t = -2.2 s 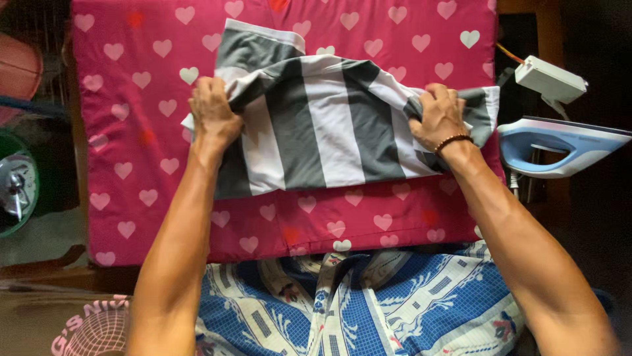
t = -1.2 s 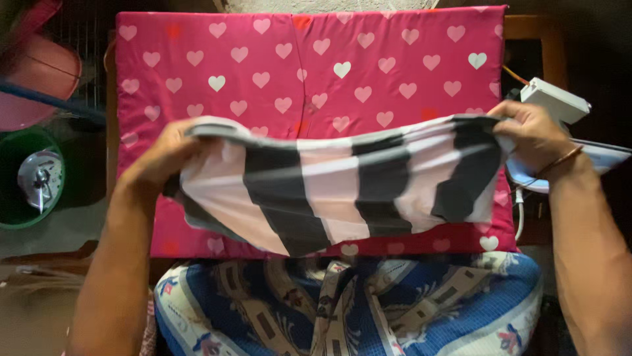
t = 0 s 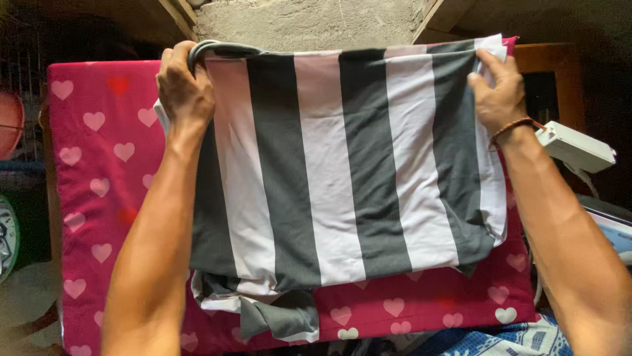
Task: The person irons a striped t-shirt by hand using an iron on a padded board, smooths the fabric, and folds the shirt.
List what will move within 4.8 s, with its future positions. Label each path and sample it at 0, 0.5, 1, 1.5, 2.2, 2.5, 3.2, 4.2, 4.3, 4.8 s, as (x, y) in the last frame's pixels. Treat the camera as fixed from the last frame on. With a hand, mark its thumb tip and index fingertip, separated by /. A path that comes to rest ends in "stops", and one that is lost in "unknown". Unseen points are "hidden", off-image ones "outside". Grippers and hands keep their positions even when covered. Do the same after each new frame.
gray and white striped t-shirt: (336, 168) (337, 168) (345, 200) (346, 209) (343, 204) (340, 235) (323, 228) (320, 194) (326, 191) (330, 185)
left hand: (198, 56)/(199, 55) (307, 201)/(293, 182) (305, 320)/(295, 303) (292, 346)/(283, 345) (276, 320)/(263, 309) (186, 268)/(165, 261) (181, 233)/(166, 233) (158, 172)/(149, 170) (168, 153)/(155, 149) (168, 131)/(162, 141)
right hand: (471, 77)/(479, 52) (459, 185)/(512, 165) (523, 261)/(522, 247) (495, 268)/(512, 246) (475, 283)/(503, 272) (293, 343)/(301, 322) (221, 322)/(216, 310) (211, 161)/(209, 128) (201, 124)/(191, 81) (189, 45)/(176, 18)

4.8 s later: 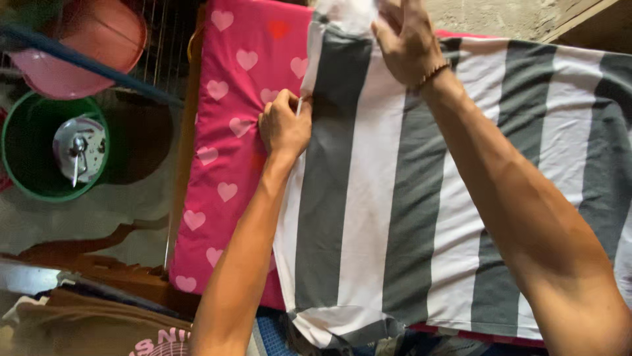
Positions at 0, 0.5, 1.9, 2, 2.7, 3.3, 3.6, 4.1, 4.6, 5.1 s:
gray and white striped t-shirt: (459, 188) (446, 192) (435, 191) (438, 186) (455, 202) stops
blue and white clothes iron: outside outside outside outside outside outside outside (497, 292) (448, 301) (399, 288)
left hand: (308, 100)/(297, 107) (323, 88)/(304, 76) (531, 260)/(552, 239) (540, 321)/(564, 303) outside (581, 348)/(590, 332) (483, 294)/(480, 270) (438, 294)/(422, 255) (389, 267)/(371, 229) (290, 226)/(265, 207)
right hand: (375, 21)/outside (555, 105)/(559, 98) (590, 237)/(603, 244) (599, 248)/(613, 249) (588, 304)/(593, 309) outside outside (520, 295)/(525, 262) (454, 301)/(455, 271) (396, 285)/(395, 253)

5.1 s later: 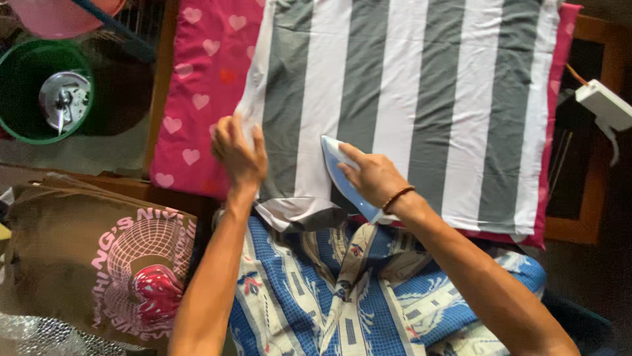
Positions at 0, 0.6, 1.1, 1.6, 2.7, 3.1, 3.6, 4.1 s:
blue and white clothes iron: (351, 178) (284, 157) (272, 169) (259, 177) (292, 150) (270, 119) (261, 143) (324, 159)
left hand: (260, 129)/(240, 115) (239, 119)/(237, 120) (239, 119)/(237, 121) (237, 120)/(235, 121) (229, 121)/(228, 122) (235, 121)/(235, 122) (239, 121)/(238, 122) (242, 126)/(230, 118)
right hand: (344, 163)/(343, 140) (278, 144)/(277, 122) (267, 157)/(264, 135) (251, 163)/(252, 140) (285, 138)/(285, 112) (266, 110)/(267, 90) (252, 130)/(253, 105) (316, 144)/(315, 125)

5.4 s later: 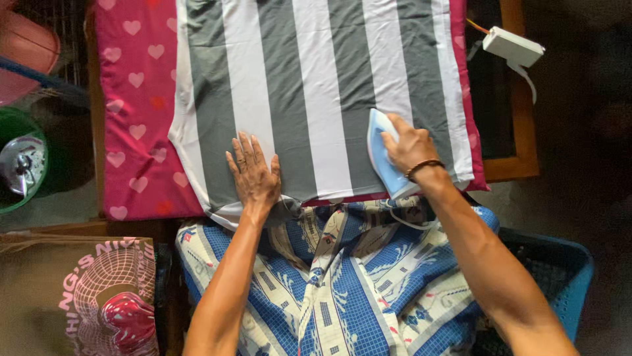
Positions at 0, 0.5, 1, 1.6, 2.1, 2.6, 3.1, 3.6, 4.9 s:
blue and white clothes iron: (391, 153) (413, 153) (452, 162) (438, 146) (356, 158) (309, 148) (273, 128) (251, 107) (263, 130)
left hand: (276, 158)/(252, 137) (354, 173)/(339, 142) (362, 154)/(350, 123) (360, 155)/(349, 124) (309, 140)/(290, 112) (262, 145)/(238, 123) (249, 149)/(227, 128) (239, 150)/(215, 129) (219, 149)/(193, 134)
right hand: (385, 132)/(387, 112) (405, 136)/(413, 116) (452, 146)/(462, 125) (432, 129)/(439, 107) (348, 148)/(349, 125) (300, 135)/(299, 116) (258, 112)/(259, 95) (233, 92)/(233, 72) (245, 115)/(245, 96)

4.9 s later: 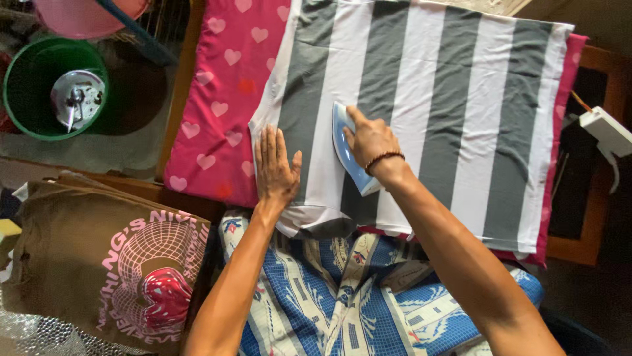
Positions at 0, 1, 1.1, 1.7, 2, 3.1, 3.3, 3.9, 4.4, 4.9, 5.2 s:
blue and white clothes iron: (355, 148) (420, 210) (445, 198) (449, 206) (504, 223) (538, 176) (511, 203) (547, 219) (539, 230) (503, 144) (455, 180)
left hand: (299, 153)/(277, 129) (364, 183)/(354, 153) (364, 184)/(354, 154) (366, 184)/(355, 155) (413, 187)/(408, 156) (444, 178)/(443, 147) (445, 180)/(443, 148) (458, 199)/(455, 166) (426, 186)/(426, 154) (388, 161)/(380, 129) (380, 156)/(368, 124)
right hand: (343, 128)/(347, 109) (416, 195)/(418, 173) (447, 183)/(454, 161) (452, 191)/(455, 177) (502, 207)/(512, 185) (541, 149)/(559, 131) (509, 182)/(520, 160) (550, 198)/(561, 179) (539, 211)/(549, 191) (503, 120)/(516, 102) (444, 164)/(447, 140)

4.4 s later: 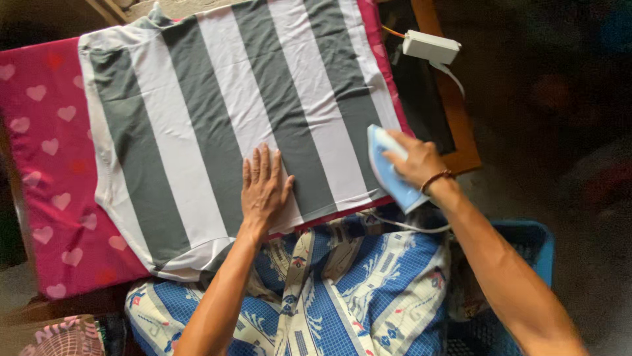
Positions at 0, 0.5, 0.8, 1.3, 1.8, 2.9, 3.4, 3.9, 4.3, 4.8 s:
blue and white clothes iron: (397, 168) (326, 111) (299, 163) (260, 133) (199, 119) (153, 150) (143, 169) (142, 187) (166, 206) (255, 144)
left hand: (293, 177)/(276, 150) (243, 173)/(222, 149) (234, 172)/(208, 150) (178, 171)/(151, 151) (174, 172)/(147, 154) (113, 159)/(115, 164) (121, 162)/(120, 167) (121, 161)/(123, 166) (96, 164)/(115, 169) (212, 182)/(187, 164)
right hand: (386, 153)/(389, 130) (309, 91)/(315, 70) (281, 154)/(277, 131) (238, 120)/(235, 95) (174, 109)/(170, 86) (130, 142)/(124, 121) (123, 162)/(117, 143) (120, 182)/(114, 163) (151, 210)/(137, 195) (238, 131)/(232, 112)

